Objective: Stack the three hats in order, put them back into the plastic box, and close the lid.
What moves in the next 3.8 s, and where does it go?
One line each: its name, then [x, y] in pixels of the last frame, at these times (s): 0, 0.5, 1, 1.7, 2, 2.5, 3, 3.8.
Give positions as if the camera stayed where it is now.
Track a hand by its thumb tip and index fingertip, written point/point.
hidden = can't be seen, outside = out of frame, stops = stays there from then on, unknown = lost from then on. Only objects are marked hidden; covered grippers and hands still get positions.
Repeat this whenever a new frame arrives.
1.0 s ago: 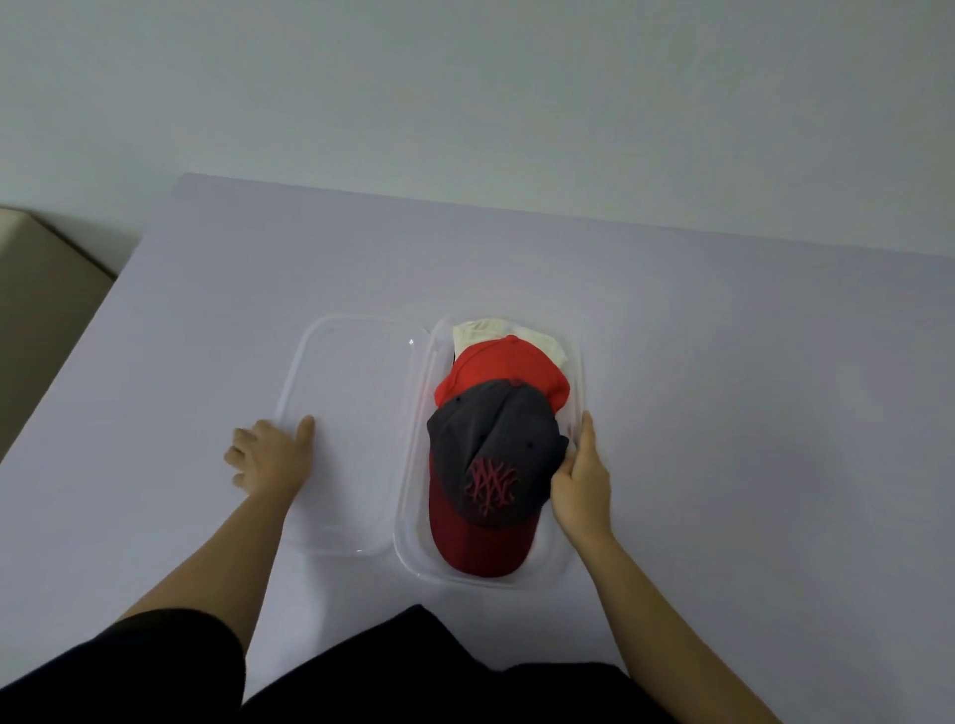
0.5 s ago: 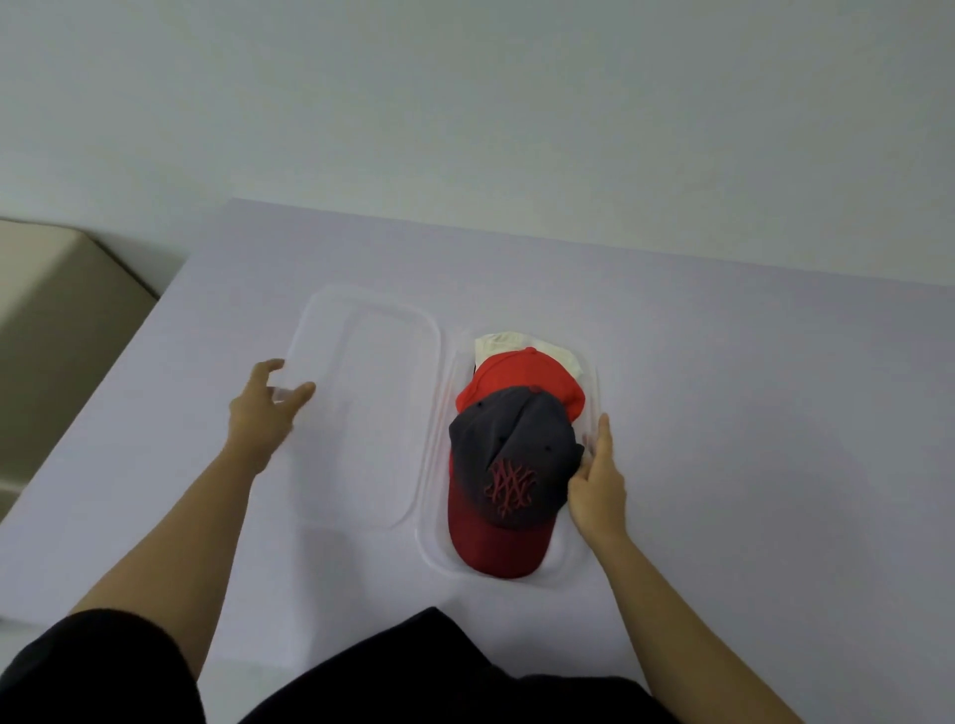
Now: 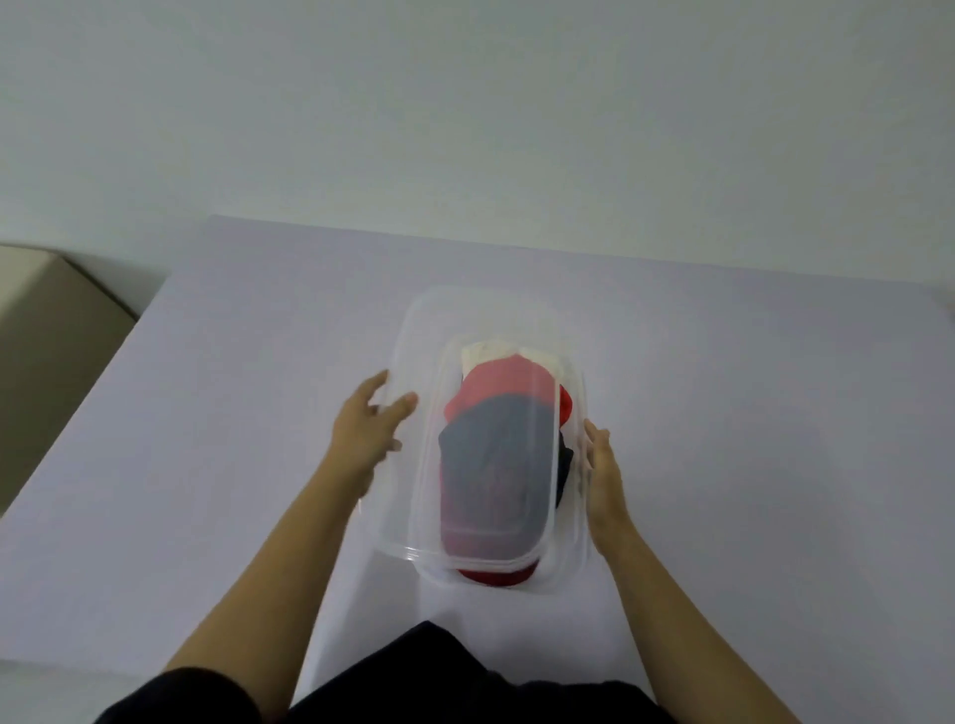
clear plastic lid: [466, 425] [509, 452] [509, 454] [510, 452] [510, 450] [509, 453] [524, 418] [570, 299]
clear plastic box with hats: [503, 463] [503, 463] [503, 463] [503, 463] [503, 463] [509, 465] [524, 430] [568, 313]
left hand: [412, 392]/[386, 372] [458, 431]/[429, 399] [457, 427]/[438, 389] [456, 432]/[436, 395] [449, 432]/[417, 397] [436, 469]/[416, 447] [451, 427]/[431, 409] [513, 304]/[492, 298]
right hand: [593, 423]/[571, 413] [566, 439]/[598, 412] [565, 433]/[594, 407] [564, 436]/[593, 411] [572, 438]/[615, 422] [563, 492]/[593, 476] [583, 449]/[610, 435] [616, 324]/[636, 323]

